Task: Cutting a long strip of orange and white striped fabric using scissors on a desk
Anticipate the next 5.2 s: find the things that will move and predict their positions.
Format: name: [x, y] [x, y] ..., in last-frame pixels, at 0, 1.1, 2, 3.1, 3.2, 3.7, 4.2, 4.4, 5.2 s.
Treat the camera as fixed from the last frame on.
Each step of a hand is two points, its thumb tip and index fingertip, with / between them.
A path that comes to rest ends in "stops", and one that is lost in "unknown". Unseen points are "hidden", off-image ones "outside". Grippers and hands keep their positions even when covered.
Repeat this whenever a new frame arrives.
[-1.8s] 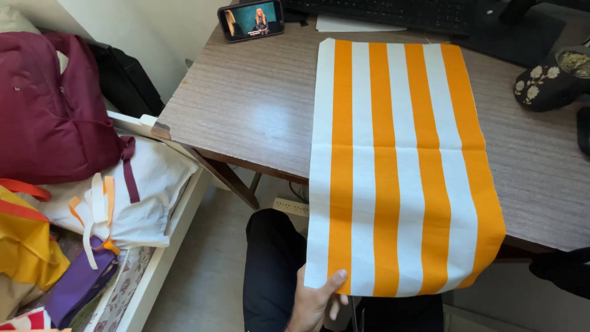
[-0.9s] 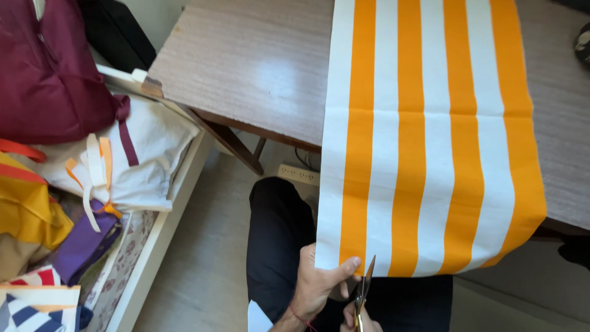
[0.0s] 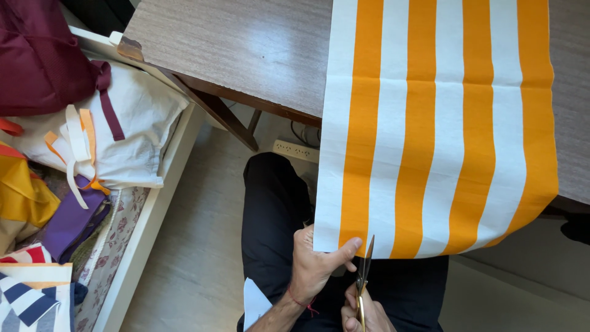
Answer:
orange and white striped fabric: [437, 115] [436, 111] [435, 103] [435, 103] [435, 103] [434, 103] [434, 105] [436, 106] [435, 109]
gold-handled scissors: [362, 279] [364, 276] [363, 272] stops
right hand: [345, 314]/[349, 307] [349, 317]/[351, 308] [345, 303]/[357, 305] [348, 302]/[357, 305] [350, 306]/[358, 305] [349, 306]/[359, 309] [353, 302]/[358, 308] [352, 303]/[361, 303] [356, 303]/[360, 301]

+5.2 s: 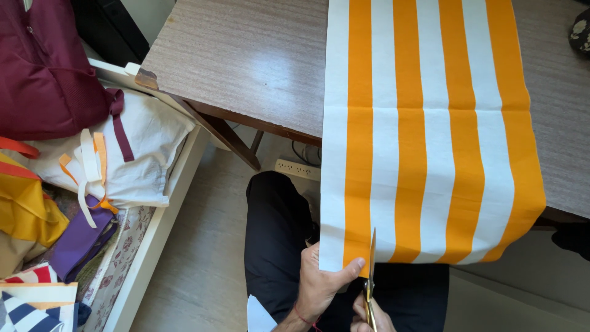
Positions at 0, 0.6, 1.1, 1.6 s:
left hand: [363, 259]/[356, 252] [360, 255]/[356, 259] [358, 251]/[364, 241] [356, 257]/[361, 243]
right hand: [359, 320]/[364, 319] [350, 312]/[358, 313] [354, 302]/[357, 307] [348, 308]/[350, 302]

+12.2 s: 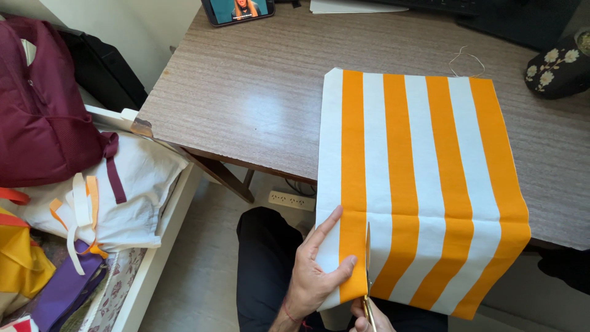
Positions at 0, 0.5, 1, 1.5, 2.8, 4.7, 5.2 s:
orange and white striped fabric: [417, 196] [417, 197] [421, 202] [421, 202] [424, 208] [428, 211] [429, 214]
left hand: [355, 257]/[340, 208] [355, 259]/[340, 210] [356, 263]/[342, 214] [356, 264]/[341, 215] [356, 284]/[345, 232] [358, 294]/[347, 243] [358, 234]/[356, 205]
right hand: [360, 319]/[354, 310] [352, 319]/[346, 288] [362, 316]/[344, 283] [353, 314]/[343, 284] [362, 312]/[343, 279] [356, 308]/[345, 277] [359, 310]/[365, 316]

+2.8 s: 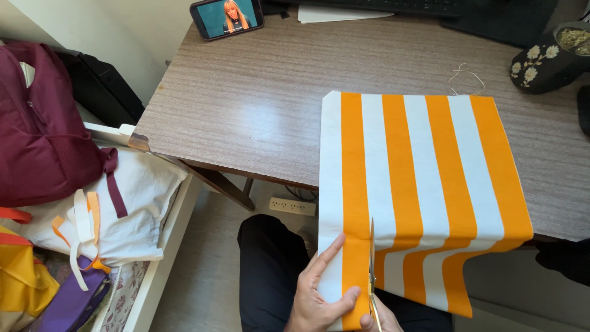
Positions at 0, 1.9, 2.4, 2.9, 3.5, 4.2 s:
left hand: [356, 286]/[343, 235] [358, 296]/[346, 246] [355, 236]/[352, 208] [363, 261]/[345, 202] stops
right hand: [365, 315]/[346, 282] [360, 311]/[348, 281] [364, 313]/[370, 319] [364, 325]/[351, 296] [358, 323]/[351, 306] [360, 319]/[353, 308]

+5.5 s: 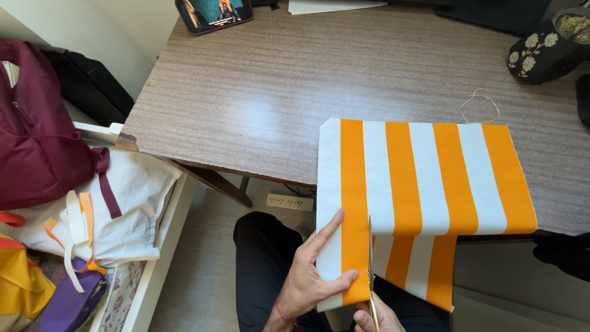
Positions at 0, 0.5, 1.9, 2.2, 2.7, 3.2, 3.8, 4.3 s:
orange and white striped fabric: [418, 208] [420, 214] [423, 219] [424, 217] [425, 221] [423, 219] [425, 222] [419, 222]
gold-handled scissors: [371, 277] [372, 274] [373, 270] [374, 269] [376, 268] [374, 267] [378, 264] [370, 263]
left hand: [355, 272]/[341, 212] [356, 279]/[345, 219] [359, 291]/[349, 229] [358, 290]/[349, 229] [359, 297]/[350, 235] [359, 299]/[349, 236] [354, 304]/[351, 244] [346, 278]/[325, 200]
right hand: [357, 310]/[346, 283] [367, 310]/[346, 283] [361, 298]/[343, 268] [359, 297]/[344, 271] [368, 298]/[344, 265] [359, 295]/[344, 268] [364, 291]/[346, 266] [362, 293]/[367, 299]

